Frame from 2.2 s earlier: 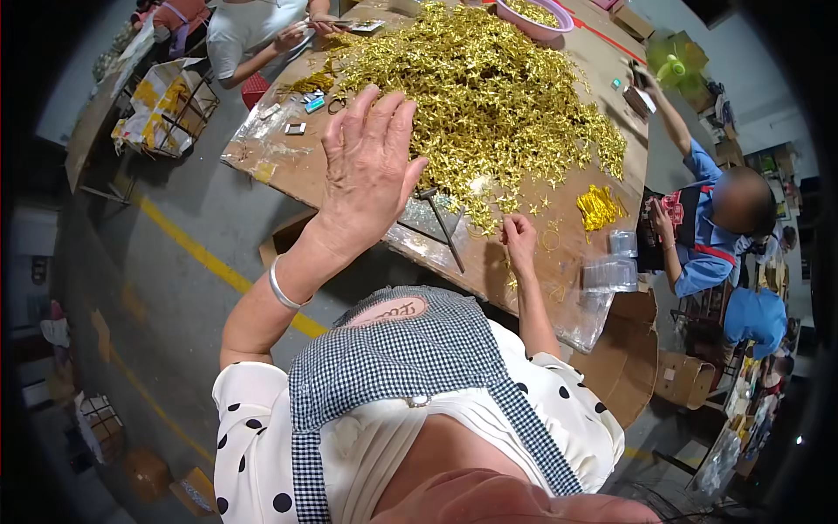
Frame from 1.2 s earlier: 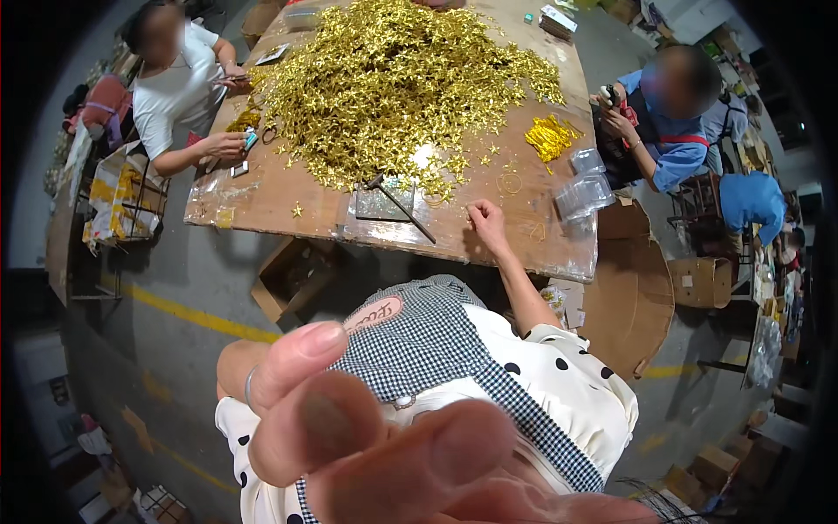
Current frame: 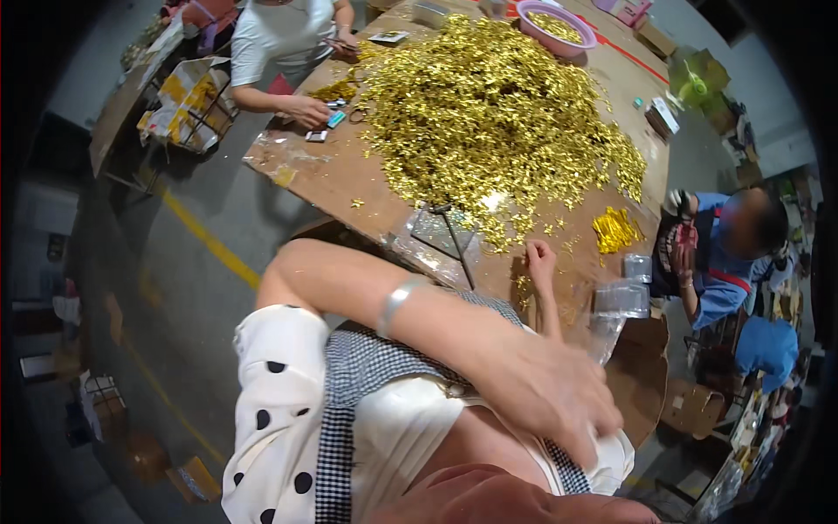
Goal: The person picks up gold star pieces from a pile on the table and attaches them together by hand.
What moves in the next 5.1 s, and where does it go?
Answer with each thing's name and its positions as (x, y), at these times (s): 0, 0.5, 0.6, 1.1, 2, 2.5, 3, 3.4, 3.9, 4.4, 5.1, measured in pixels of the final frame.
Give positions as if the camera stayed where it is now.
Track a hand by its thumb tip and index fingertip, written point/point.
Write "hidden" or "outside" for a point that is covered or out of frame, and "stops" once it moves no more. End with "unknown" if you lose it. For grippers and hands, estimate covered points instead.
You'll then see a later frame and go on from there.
left hand: (566, 451)/(580, 442) (700, 397)/(650, 476) (669, 425)/(621, 473) (239, 310)/(377, 417) (389, 271)/(395, 270) (389, 167)/(418, 170) (465, 96)/(456, 93) (525, 48)/(490, 41) (506, 95)/(504, 92) (483, 117)/(481, 117) (412, 255)/(415, 255)
right hand: (529, 243)/(526, 245) (510, 228)/(508, 231) (511, 229)/(509, 232) (506, 233)/(505, 235) (464, 133)/(481, 132) (510, 158)/(514, 154) (592, 184)/(566, 162) (616, 114)/(593, 109) (539, 103)/(539, 101) (530, 87)/(536, 104) (488, 192)/(491, 199)

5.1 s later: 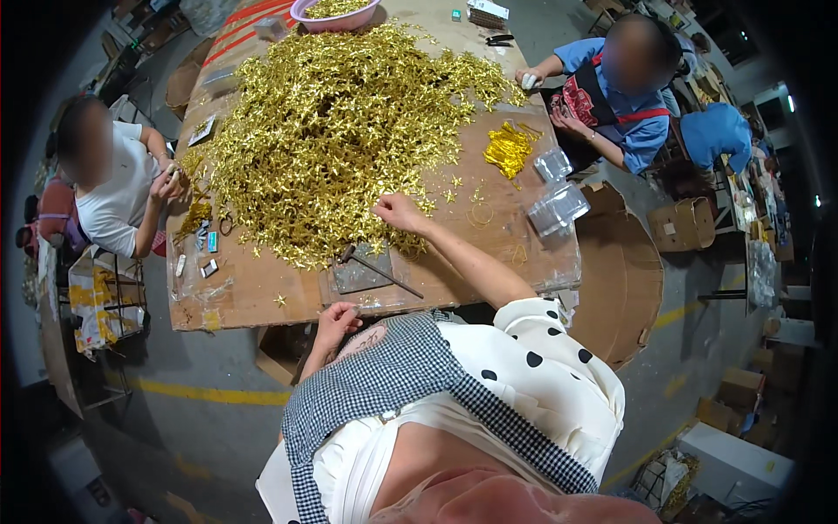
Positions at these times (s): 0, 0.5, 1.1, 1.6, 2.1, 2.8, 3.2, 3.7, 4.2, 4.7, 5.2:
small gold star pieces: hidden hidden hidden hidden (381, 214) (379, 218) (365, 255) (359, 259) (359, 254) (383, 250) (373, 250)
left hand: (353, 310)/(356, 307) (353, 322)/(356, 320) (356, 322)/(357, 320) (356, 319)/(357, 317) (356, 315)/(358, 316) (352, 305)/(356, 303) (363, 270)/(365, 264) (351, 265)/(357, 263) (351, 260)/(357, 258) (377, 248)/(379, 252) (364, 250)/(368, 247)
right hand: (371, 209)/(379, 212) (354, 223)/(359, 203) (353, 223)/(360, 210) (370, 209)/(370, 204) (380, 209)/(379, 207) (379, 224)/(381, 218) (367, 247)/(368, 238) (378, 234)/(369, 241) (367, 246)/(364, 248) (388, 254)/(389, 257) (380, 251)/(381, 255)

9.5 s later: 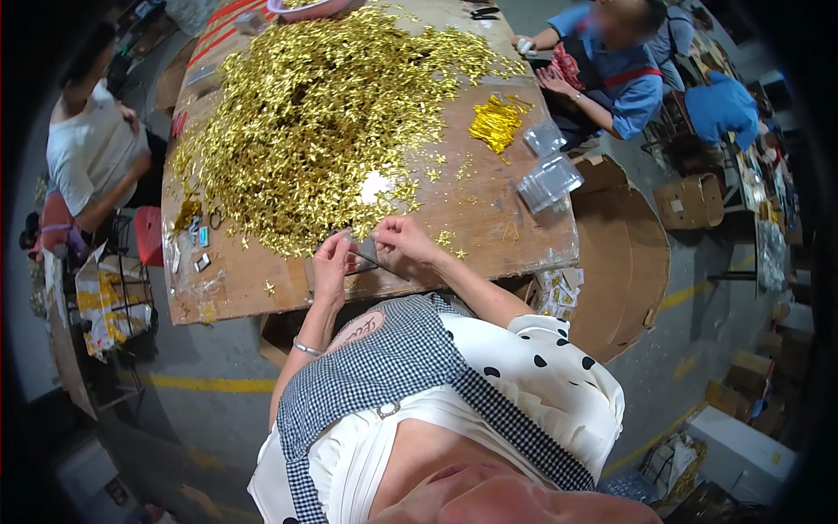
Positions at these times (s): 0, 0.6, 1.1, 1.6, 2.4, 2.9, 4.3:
small gold star pieces: (360, 233) (332, 271) (313, 299) (349, 206) (343, 195) (339, 203) (338, 203)
left hand: (346, 237)/(351, 236) (310, 313)/(316, 324) (312, 300)/(320, 309) (343, 214)/(344, 205) (336, 206)/(335, 195) (324, 209)/(325, 205) (329, 209)/(331, 206)
right hand: (374, 234)/(374, 238) (353, 125)/(366, 130) (363, 149)/(366, 147) (359, 200)/(357, 195) (358, 189)/(349, 186) (364, 184)/(357, 180) (367, 175)/(366, 175)

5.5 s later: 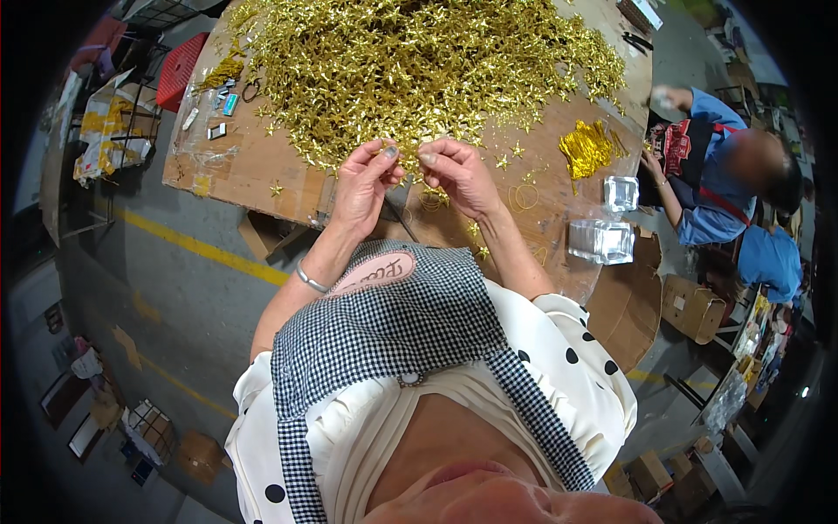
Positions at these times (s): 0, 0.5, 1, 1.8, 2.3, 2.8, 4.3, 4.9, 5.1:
small gold star pieces: (405, 152) (391, 158) (384, 152) (385, 155) (372, 165) (371, 162) hidden (389, 154) (388, 152)
gold star piece: hidden hidden hidden hidden hidden (431, 75) (409, 136) (417, 128) (416, 129)
left hand: (386, 151)/(390, 144) (377, 147)/(386, 144) (367, 139)/(391, 132) (372, 152)/(386, 138) (362, 152)/(376, 146) (363, 146)/(375, 143) (396, 144)/(401, 142) (383, 139)/(387, 133) (381, 136)/(387, 128)
right hand: (432, 151)/(422, 153) (434, 148)/(430, 149) (441, 143)/(439, 145) (445, 134)/(443, 138) (404, 59)/(409, 40) (427, 73)/(431, 73) (424, 123)/(418, 131) (437, 119)/(417, 116) (435, 123)/(421, 119)

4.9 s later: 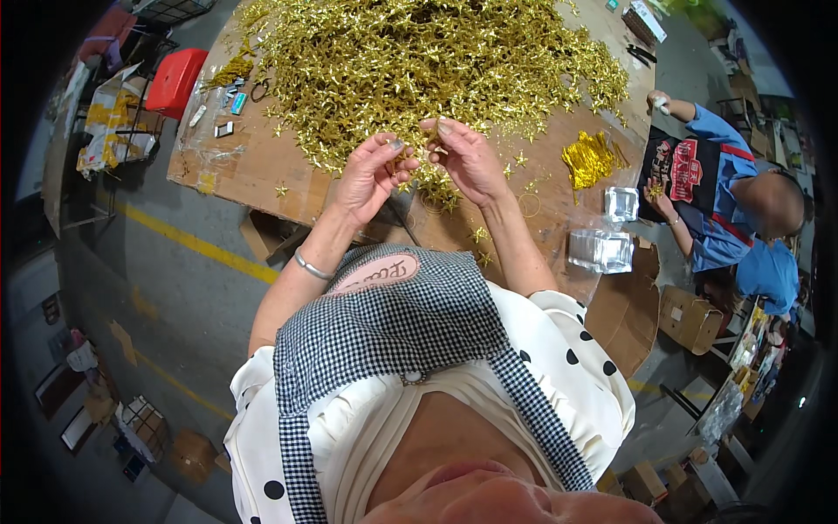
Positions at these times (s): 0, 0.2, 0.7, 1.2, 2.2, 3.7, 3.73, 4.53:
small gold star pieces: (397, 160) (396, 158) (397, 150) (384, 158) (388, 157) (371, 166) (370, 165) hidden
left hand: (392, 145)/(396, 138) (390, 141)/(396, 134) (357, 124)/(397, 126) (366, 135)/(383, 139) (394, 136)/(393, 131) (364, 149)/(368, 149) (364, 148)/(367, 149) (363, 121)/(354, 113)
right hand: (445, 127)/(426, 123) (443, 130)/(429, 126) (426, 142)/(426, 139) (417, 130)/(414, 126) (434, 106)/(427, 101) (450, 85)/(457, 65) (451, 89)/(455, 71) (451, 140)/(454, 136)

